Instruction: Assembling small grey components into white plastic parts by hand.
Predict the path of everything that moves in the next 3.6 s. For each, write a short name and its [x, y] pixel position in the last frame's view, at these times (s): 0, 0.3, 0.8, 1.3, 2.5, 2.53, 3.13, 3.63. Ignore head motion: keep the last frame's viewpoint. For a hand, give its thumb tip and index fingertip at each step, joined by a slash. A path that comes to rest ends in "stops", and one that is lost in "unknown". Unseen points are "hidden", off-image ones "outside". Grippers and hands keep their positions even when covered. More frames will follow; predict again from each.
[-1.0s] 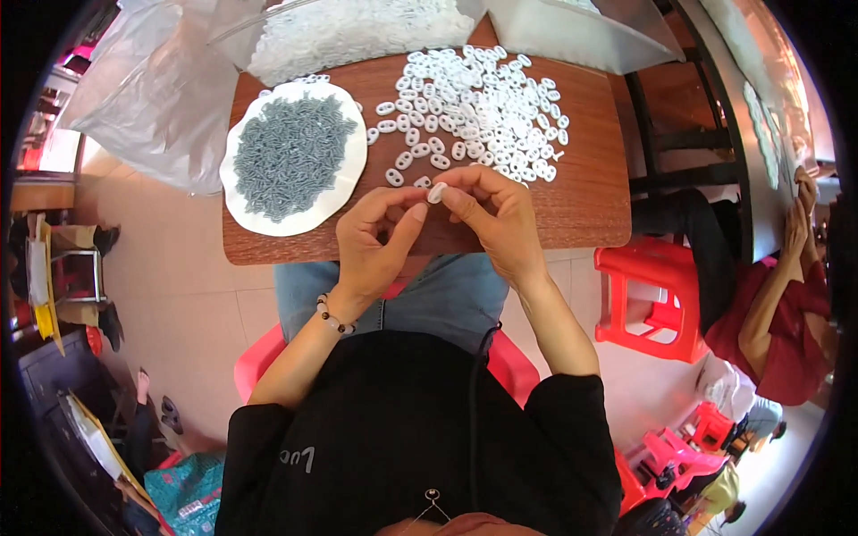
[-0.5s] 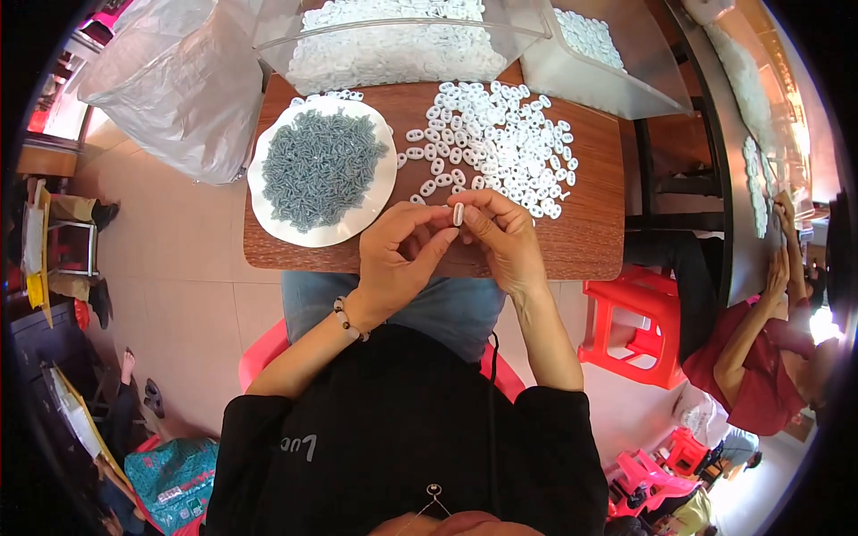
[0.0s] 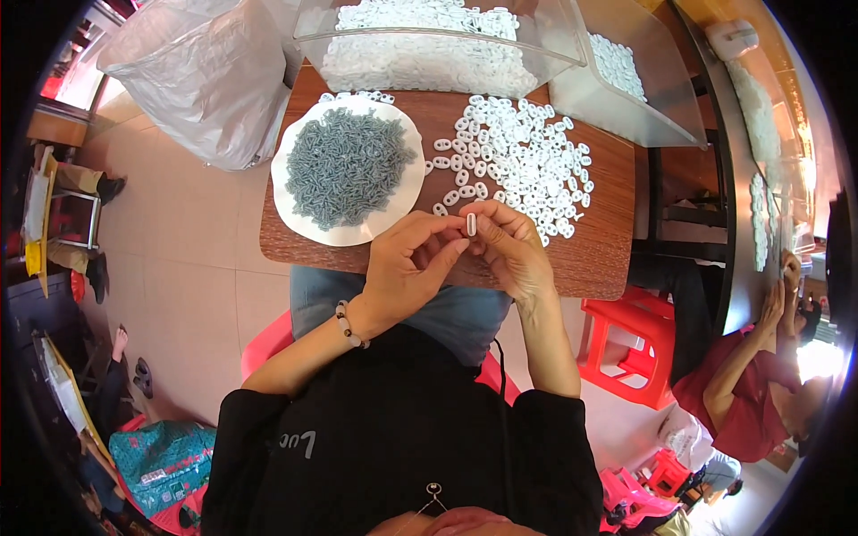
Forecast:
white oval plastic part: [471, 224] [467, 181] [448, 121] [429, 117] stops
white oval plastic part: [440, 210] [440, 210] [440, 210] [440, 210] [439, 212] [439, 212] [453, 239] [446, 258]
left hand: [460, 247]/[461, 227] [422, 266]/[428, 270] [297, 224]/[292, 223] [437, 314]/[476, 310] [432, 267]/[438, 264] [433, 268]/[439, 264] [439, 242]/[456, 246] [438, 259]/[451, 256]
right hand: [481, 218]/[467, 212] [475, 182]/[466, 177] [460, 122]/[454, 112] [441, 115]/[442, 106] [452, 226]/[444, 204] [450, 226]/[443, 205] [471, 249]/[464, 239] [459, 263]/[458, 252]

